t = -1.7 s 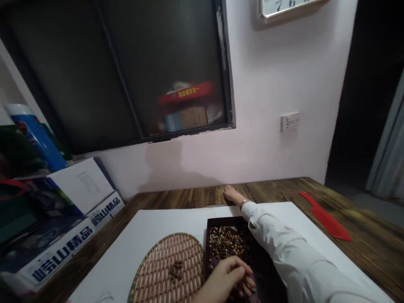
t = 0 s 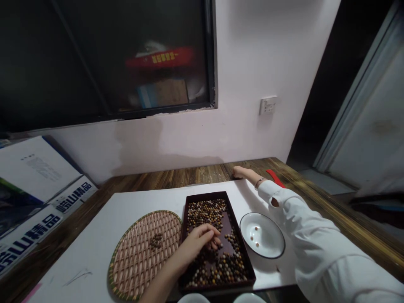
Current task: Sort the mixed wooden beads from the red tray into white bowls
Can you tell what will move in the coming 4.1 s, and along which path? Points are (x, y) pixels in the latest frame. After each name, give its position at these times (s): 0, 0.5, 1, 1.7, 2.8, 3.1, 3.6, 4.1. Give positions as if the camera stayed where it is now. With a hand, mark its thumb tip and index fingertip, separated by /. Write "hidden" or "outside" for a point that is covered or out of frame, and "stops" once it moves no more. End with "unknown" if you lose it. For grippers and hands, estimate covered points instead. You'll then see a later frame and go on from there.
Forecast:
small brown wooden bead: (234, 174) (241, 184) (261, 228) (266, 233) (261, 235) (258, 230) (254, 236) (253, 238)
left hand: (218, 229)/(218, 235) (218, 231)/(219, 234) (218, 233)/(218, 234) (215, 229)/(216, 229) (221, 247)/(222, 240) (220, 255)/(223, 246) (219, 255)/(223, 252) (220, 253)/(224, 251)
right hand: (230, 176)/(231, 173) (248, 187)/(239, 183) (259, 220)/(258, 217) (259, 223)/(257, 223) (257, 225)/(256, 228) (256, 227)/(255, 228) (256, 234)/(252, 235) (255, 235)/(253, 238)

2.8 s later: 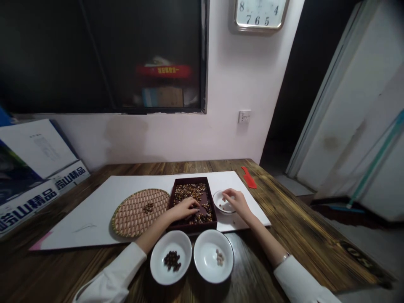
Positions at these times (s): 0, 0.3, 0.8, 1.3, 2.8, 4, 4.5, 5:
right hand: (223, 194)/(223, 197) (223, 196)/(223, 198) (222, 200)/(220, 202) (222, 201)/(220, 204) (220, 203)/(218, 204) (220, 203)/(217, 205) (219, 203)/(218, 206) (218, 203)/(218, 209)

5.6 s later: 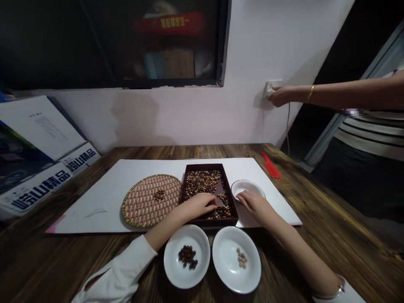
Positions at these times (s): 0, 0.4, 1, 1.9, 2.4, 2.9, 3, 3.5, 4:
left hand: (218, 208)/(216, 207) (217, 208)/(216, 208) (214, 207)/(217, 207) (215, 197)/(217, 196) (213, 192)/(216, 189) (211, 188)/(213, 186) (210, 188)/(212, 186) unknown
right hand: (238, 197)/(238, 203) (238, 197)/(238, 203) (216, 192)/(213, 193) (209, 186)/(205, 190) (209, 188)/(208, 187) (211, 187)/(212, 189) stops

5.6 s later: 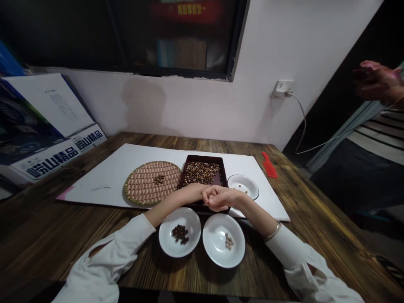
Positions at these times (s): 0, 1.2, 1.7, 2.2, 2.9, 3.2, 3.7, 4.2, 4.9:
right hand: (210, 203)/(209, 203) (212, 209)/(207, 214) (205, 219)/(205, 215) (203, 211)/(202, 209) (202, 221)/(200, 219) (201, 221)/(201, 217) (207, 224)/(206, 219) (208, 230)/(208, 221) (207, 232)/(207, 224)

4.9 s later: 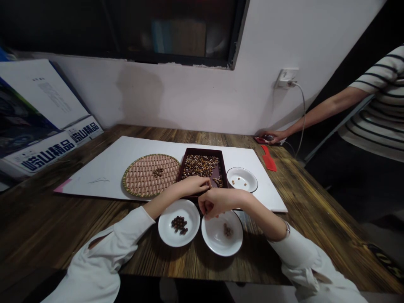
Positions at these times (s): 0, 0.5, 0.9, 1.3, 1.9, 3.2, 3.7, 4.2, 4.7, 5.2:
small pale wooden bead: hidden hidden hidden (220, 238) (214, 232) stops
left hand: (210, 188)/(210, 189) (209, 187)/(210, 188) (209, 187)/(210, 188) (209, 187)/(210, 188) (209, 188)/(210, 189) (209, 188)/(210, 189) (206, 187)/(210, 179) (203, 177)/(203, 170) (203, 182)/(201, 173) (202, 181)/(200, 174)

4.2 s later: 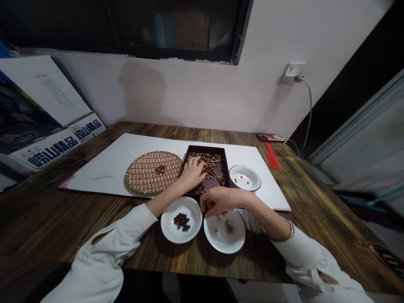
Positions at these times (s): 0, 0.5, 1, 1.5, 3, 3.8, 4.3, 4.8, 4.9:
left hand: (205, 175)/(205, 167) (205, 180)/(203, 170) (204, 179)/(202, 172) (203, 178)/(201, 172) (202, 175)/(208, 175) (214, 171)/(213, 177) (215, 176)/(215, 181) (215, 171)/(214, 178) (214, 170)/(214, 178)

